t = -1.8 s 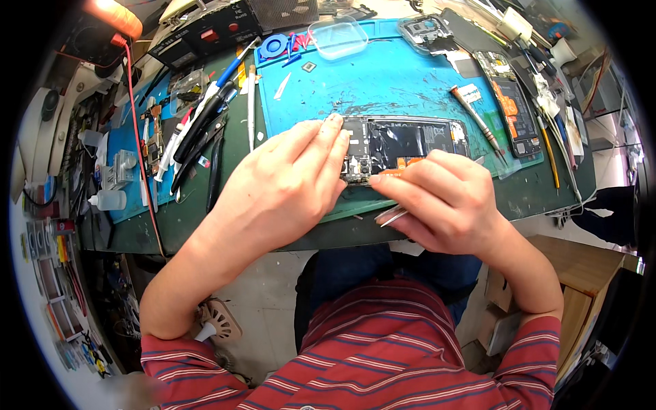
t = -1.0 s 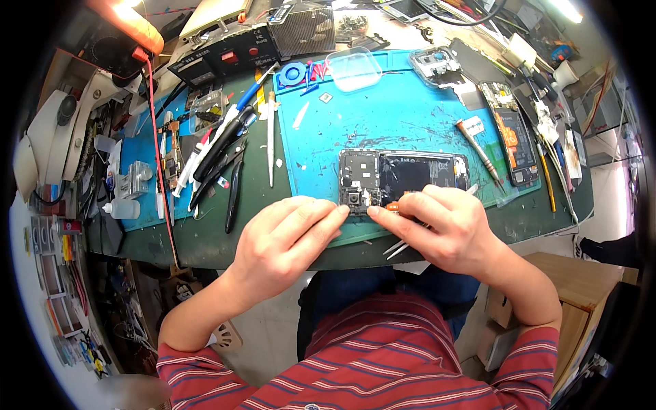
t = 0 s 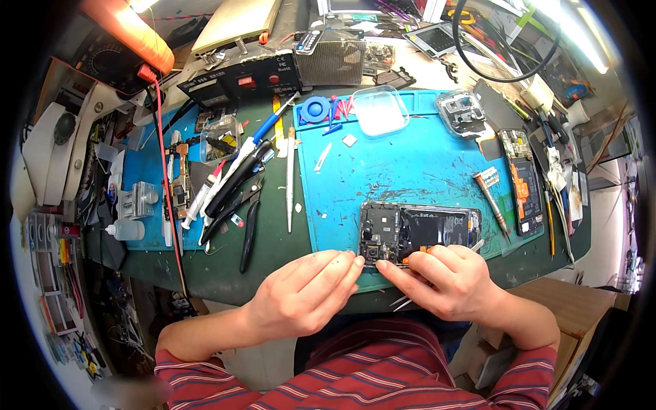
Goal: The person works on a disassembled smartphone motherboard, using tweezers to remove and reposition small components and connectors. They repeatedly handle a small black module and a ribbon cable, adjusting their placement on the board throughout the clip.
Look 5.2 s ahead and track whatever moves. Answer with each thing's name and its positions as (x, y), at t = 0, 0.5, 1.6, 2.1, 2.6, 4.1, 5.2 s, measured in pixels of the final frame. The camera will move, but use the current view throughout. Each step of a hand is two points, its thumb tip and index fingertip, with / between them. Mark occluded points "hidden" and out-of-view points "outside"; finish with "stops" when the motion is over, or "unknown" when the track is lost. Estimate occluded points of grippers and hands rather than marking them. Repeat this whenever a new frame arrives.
metal tweezers: (420, 290) (424, 296) (430, 296) (431, 299) (431, 299) (433, 306) (446, 266)
left hand: (342, 281)/(356, 261) (350, 285)/(361, 267) (344, 286)/(367, 272) (347, 290)/(368, 272) (350, 286)/(369, 271) (350, 296)/(369, 277) (353, 288)/(369, 271)
right hand: (416, 284)/(385, 262) (423, 285)/(395, 267) (418, 285)/(393, 270) (419, 283)/(397, 269) (417, 283)/(395, 270) (417, 290)/(391, 276) (421, 280)/(406, 262)

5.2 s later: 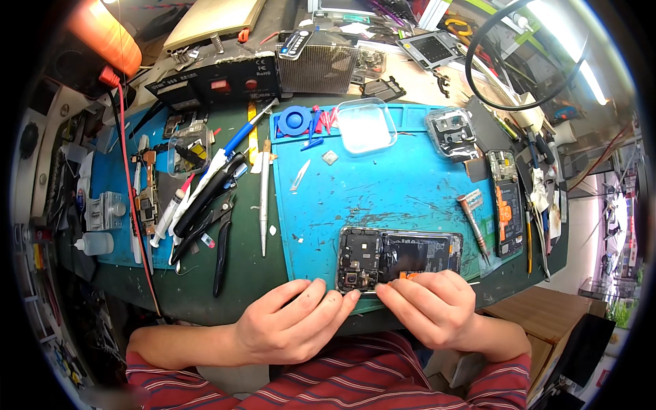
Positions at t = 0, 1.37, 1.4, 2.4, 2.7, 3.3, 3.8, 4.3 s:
metal tweezers: (425, 289) hidden hidden (472, 254) stops
precision screwdriver: (476, 230) (469, 221) (469, 220) (404, 256) (396, 241) (395, 244) (397, 251) (402, 250)
left hand: (330, 309)/(347, 293) (331, 308)/(351, 289) (330, 308)/(352, 289) (340, 268)/(355, 254) (340, 270)/(364, 256) (341, 274)/(363, 258) (342, 276)/(344, 264) (339, 273)/(342, 268)
right hand: (400, 301)/(385, 286) (473, 243)/(476, 226) (478, 238)/(482, 221) (414, 253)/(441, 202) (400, 240)/(416, 191) (398, 242)/(417, 194) (405, 247)/(426, 203) (414, 247)/(438, 199)

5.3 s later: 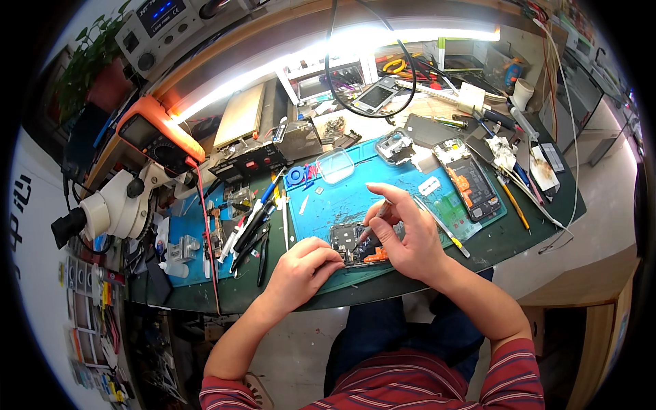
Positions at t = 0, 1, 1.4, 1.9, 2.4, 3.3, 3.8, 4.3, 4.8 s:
precision screwdriver: (370, 228) (369, 232) (357, 241) (350, 248) (346, 249) hidden hidden hidden (350, 241)
left hand: (338, 266)/(337, 259) (325, 260)/(325, 246) (338, 268)/(335, 239) (339, 268)/(335, 244) (343, 268)/(341, 246) (314, 222)/(311, 214) (321, 217)/(317, 211) (314, 252)/(313, 231) (339, 261)/(338, 241)
right hand: (374, 220)/(368, 185) (370, 225)/(367, 189) (360, 238)/(353, 202) (357, 247)/(343, 214) (353, 248)/(335, 226) (352, 258)/(328, 222) (357, 255)/(329, 222) (341, 253)/(304, 223) (359, 236)/(343, 194)

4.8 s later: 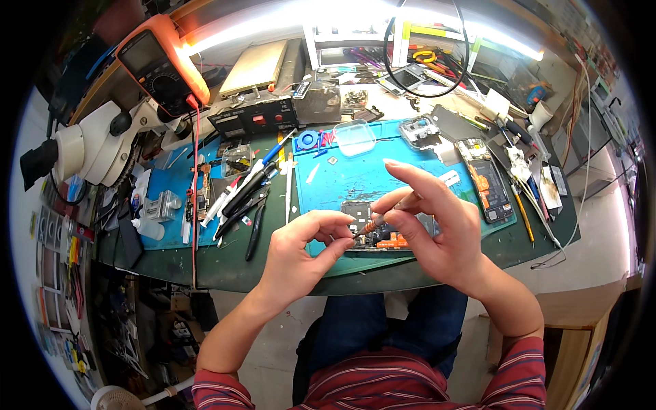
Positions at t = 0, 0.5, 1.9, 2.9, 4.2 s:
precision screwdriver: (378, 219) (392, 224) (375, 224) hidden hidden
left hand: (347, 242)/(350, 219) (355, 244)/(355, 220) (328, 183)/(329, 176) (333, 221)/(337, 204) (347, 240)/(361, 231)
right hand: (387, 215)/(383, 163) (396, 225)/(395, 196) (376, 231)/(350, 190) (368, 234)/(343, 192) (384, 233)/(356, 192)

